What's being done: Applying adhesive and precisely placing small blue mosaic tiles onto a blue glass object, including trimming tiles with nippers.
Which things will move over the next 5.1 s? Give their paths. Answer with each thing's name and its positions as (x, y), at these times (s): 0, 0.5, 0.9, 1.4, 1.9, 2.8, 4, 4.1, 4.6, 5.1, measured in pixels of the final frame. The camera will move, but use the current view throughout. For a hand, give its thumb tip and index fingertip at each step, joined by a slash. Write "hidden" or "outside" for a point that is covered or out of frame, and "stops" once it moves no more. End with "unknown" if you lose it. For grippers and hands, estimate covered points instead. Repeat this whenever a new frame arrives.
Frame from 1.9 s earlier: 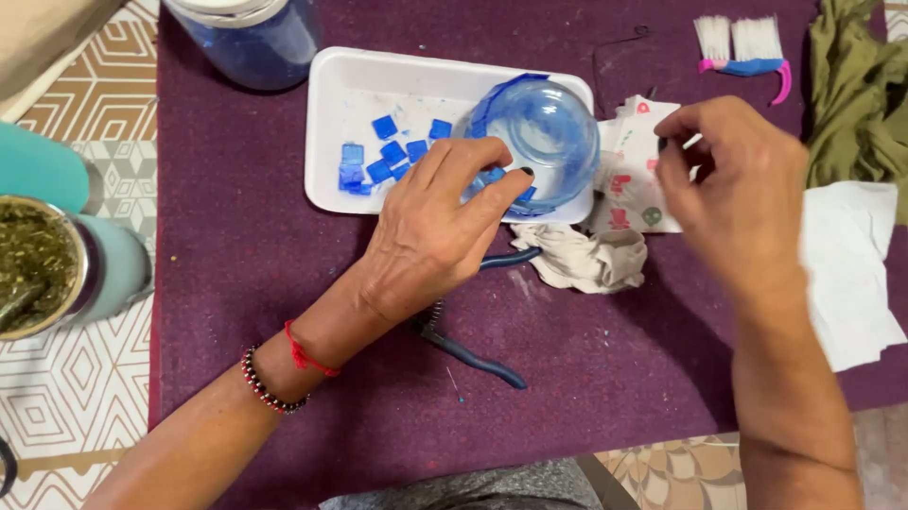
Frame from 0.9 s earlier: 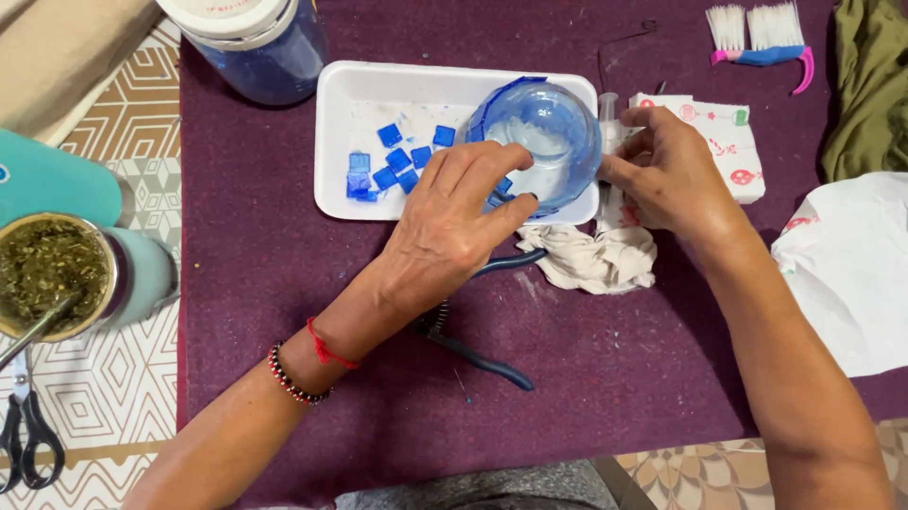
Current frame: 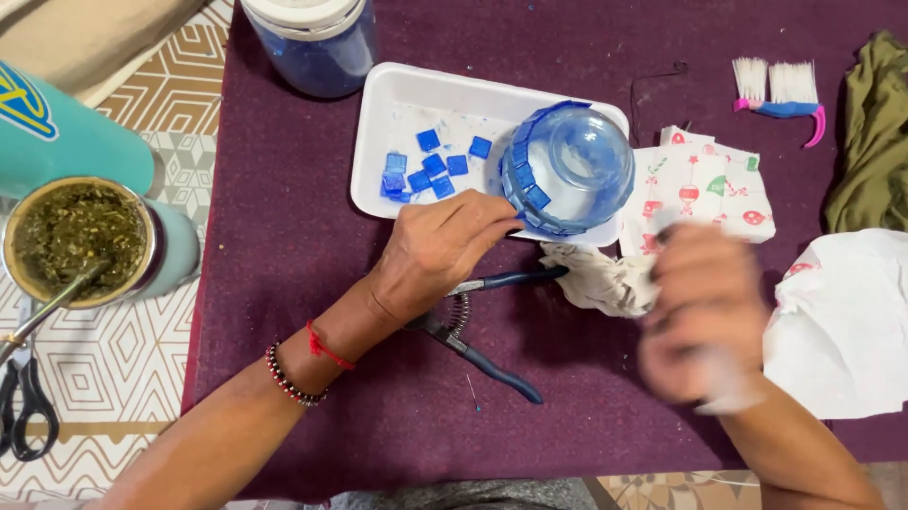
clear plastic glue syringe: (695, 312) (545, 288) (535, 290) (538, 291) (551, 305) (583, 277) (586, 265) (586, 266) (593, 260) (586, 267)
small blue mosaic tile: hidden (510, 205) (519, 218) (518, 218) (518, 218) (537, 229) (546, 207) stops
left hand: (516, 222)/(512, 212) (497, 214)/(504, 202) (492, 226)/(507, 213) (496, 226)/(508, 216) (491, 222)/(510, 222) (525, 233)/(533, 202) (512, 232)/(529, 197) (511, 233)/(529, 197) (509, 235)/(522, 199) (503, 232)/(527, 192)
right hand: (680, 359)/(667, 338) (514, 377)/(516, 327) (507, 371)/(511, 326) (510, 373)/(512, 327) (500, 385)/(524, 329) (550, 242)/(558, 235) (561, 212)/(562, 213) (559, 214)/(563, 215) (558, 217)/(568, 196) (561, 217)/(564, 207)

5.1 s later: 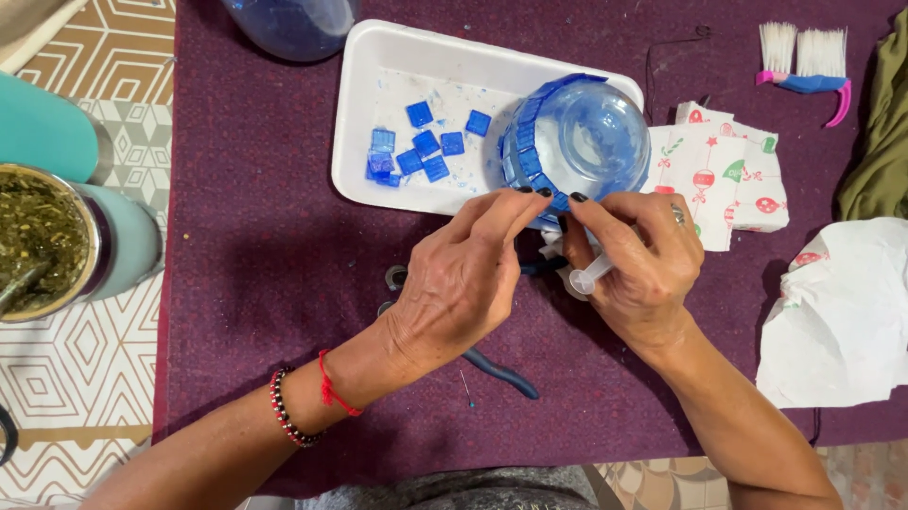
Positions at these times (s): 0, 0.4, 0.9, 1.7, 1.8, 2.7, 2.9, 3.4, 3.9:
clear plastic glue syringe: (599, 268) (620, 279) (621, 256) (610, 260) (609, 261) (669, 195) (664, 195) (671, 202) (652, 218)
left hand: (511, 230)/(542, 190) (517, 240)/(551, 213) (518, 241)/(553, 217) (519, 244)/(550, 218) (517, 243)/(548, 221) (519, 227)/(493, 139) (516, 234)/(497, 133) (557, 237)/(527, 95) (571, 247)/(512, 31)
right hand: (573, 211)/(578, 200) (586, 241)/(591, 221) (563, 241)/(576, 228) (580, 231)/(564, 220) (579, 227)/(564, 223) (659, 204)/(664, 115) (653, 207)/(647, 126) (619, 228)/(647, 126) (588, 236)/(663, 168)

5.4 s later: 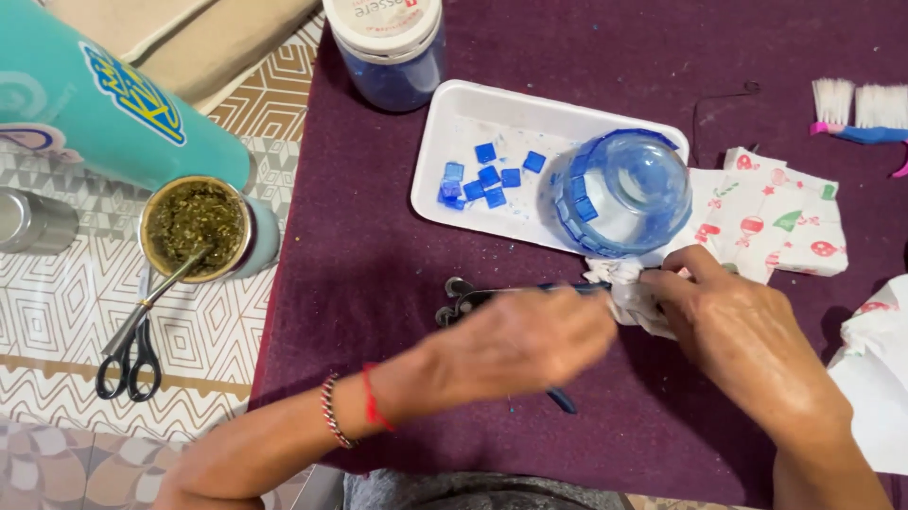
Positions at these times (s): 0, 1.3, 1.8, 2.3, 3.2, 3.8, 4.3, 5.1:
blue-handled tile nippers: (482, 300) (505, 309) (486, 313) (513, 290) (543, 241) (538, 238) stops
small blue mosaic tile: hidden hidden hidden hidden (479, 167) (490, 165) (484, 162) (503, 186)
left hand: (591, 324)/(597, 331) (494, 202)/(489, 201) (513, 192)/(506, 175) (457, 143)/(484, 125) (487, 180)/(467, 144) (479, 164)/(491, 154) (485, 177)/(466, 130) (497, 191)/(498, 179)
right hand: (676, 314)/(648, 283) (536, 355)/(535, 270) (555, 314)/(521, 270) (524, 335)/(504, 292) (539, 323)/(498, 282) (535, 321)/(494, 284) (536, 318)/(494, 289) (527, 311)/(507, 296)

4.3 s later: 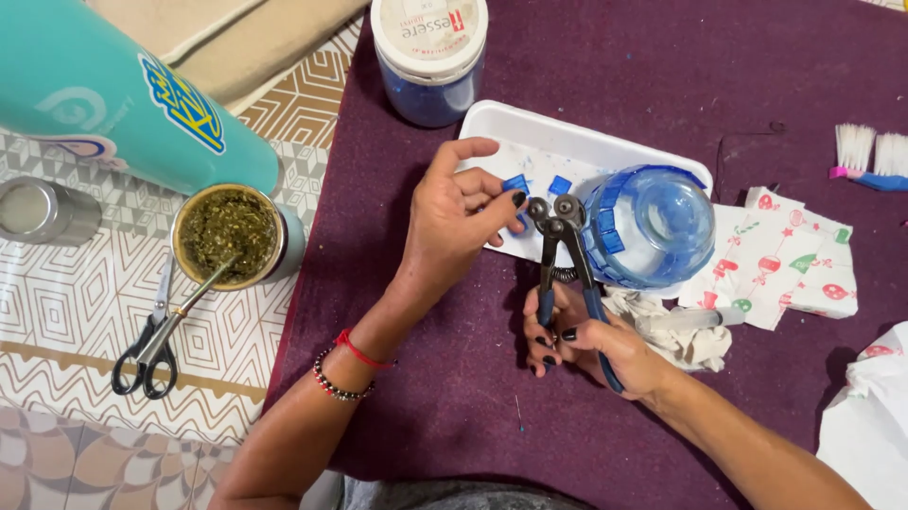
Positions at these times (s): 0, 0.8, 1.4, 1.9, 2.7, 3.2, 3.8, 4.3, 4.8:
small blue mosaic tile: (515, 186) (533, 211) stops
left hand: (516, 201)/(499, 153) (527, 216)/(528, 204) (524, 213)/(525, 202) (522, 210)/(523, 199) (528, 215)/(529, 204) stops
right hand: (559, 345)/(517, 312) (549, 337)/(530, 320) (559, 339)/(542, 329) (559, 331)/(542, 330) (561, 329)/(524, 307) (557, 334)/(523, 313) (549, 333)/(536, 327) stops

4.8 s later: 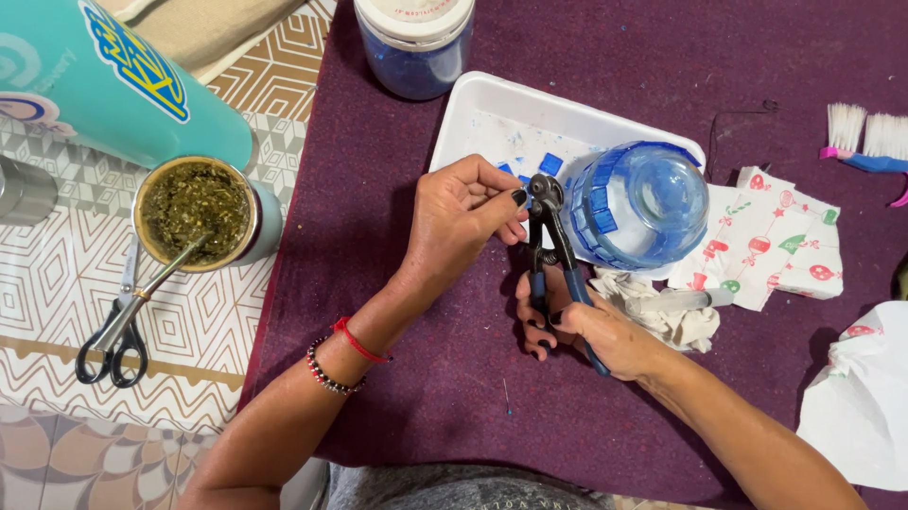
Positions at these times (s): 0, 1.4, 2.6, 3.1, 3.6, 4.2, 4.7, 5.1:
right hand: (544, 322)/(525, 311) (552, 327)/(506, 289) (550, 324)/(506, 293) (544, 322)/(507, 301) (548, 319)/(512, 301) (544, 321)/(506, 295) (541, 321)/(509, 301) (545, 316)/(519, 299)

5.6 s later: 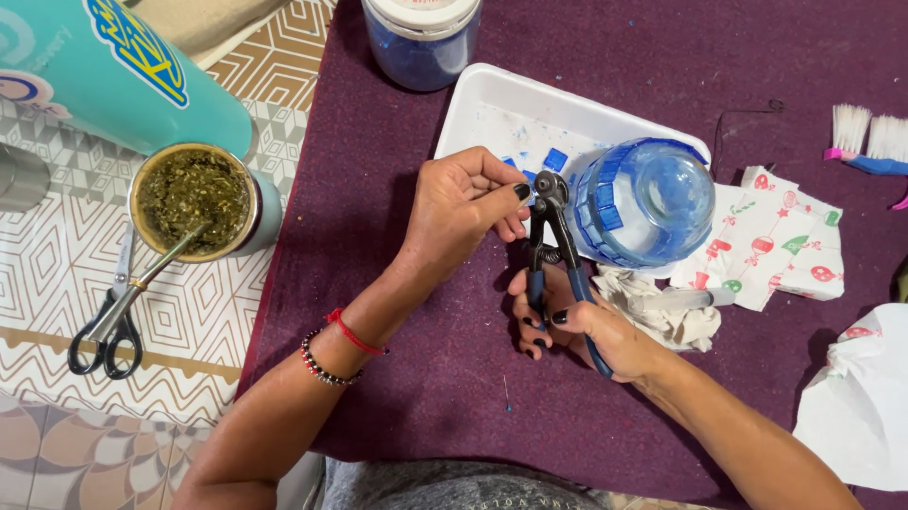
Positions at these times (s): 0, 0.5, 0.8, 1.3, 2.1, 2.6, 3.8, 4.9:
left hand: (523, 193)/(526, 183) (519, 195)/(524, 185) (520, 193)/(526, 182) (518, 185)/(520, 175) (516, 185)/(518, 174) (516, 185)/(519, 175) (513, 178)/(515, 172) (511, 173)/(511, 167)
right hand: (549, 321)/(507, 286) (550, 318)/(518, 298) (548, 309)/(524, 302) (559, 321)/(515, 293) (547, 321)/(518, 300) (548, 321)/(515, 296) (550, 325)/(514, 300) (563, 303)/(530, 284)

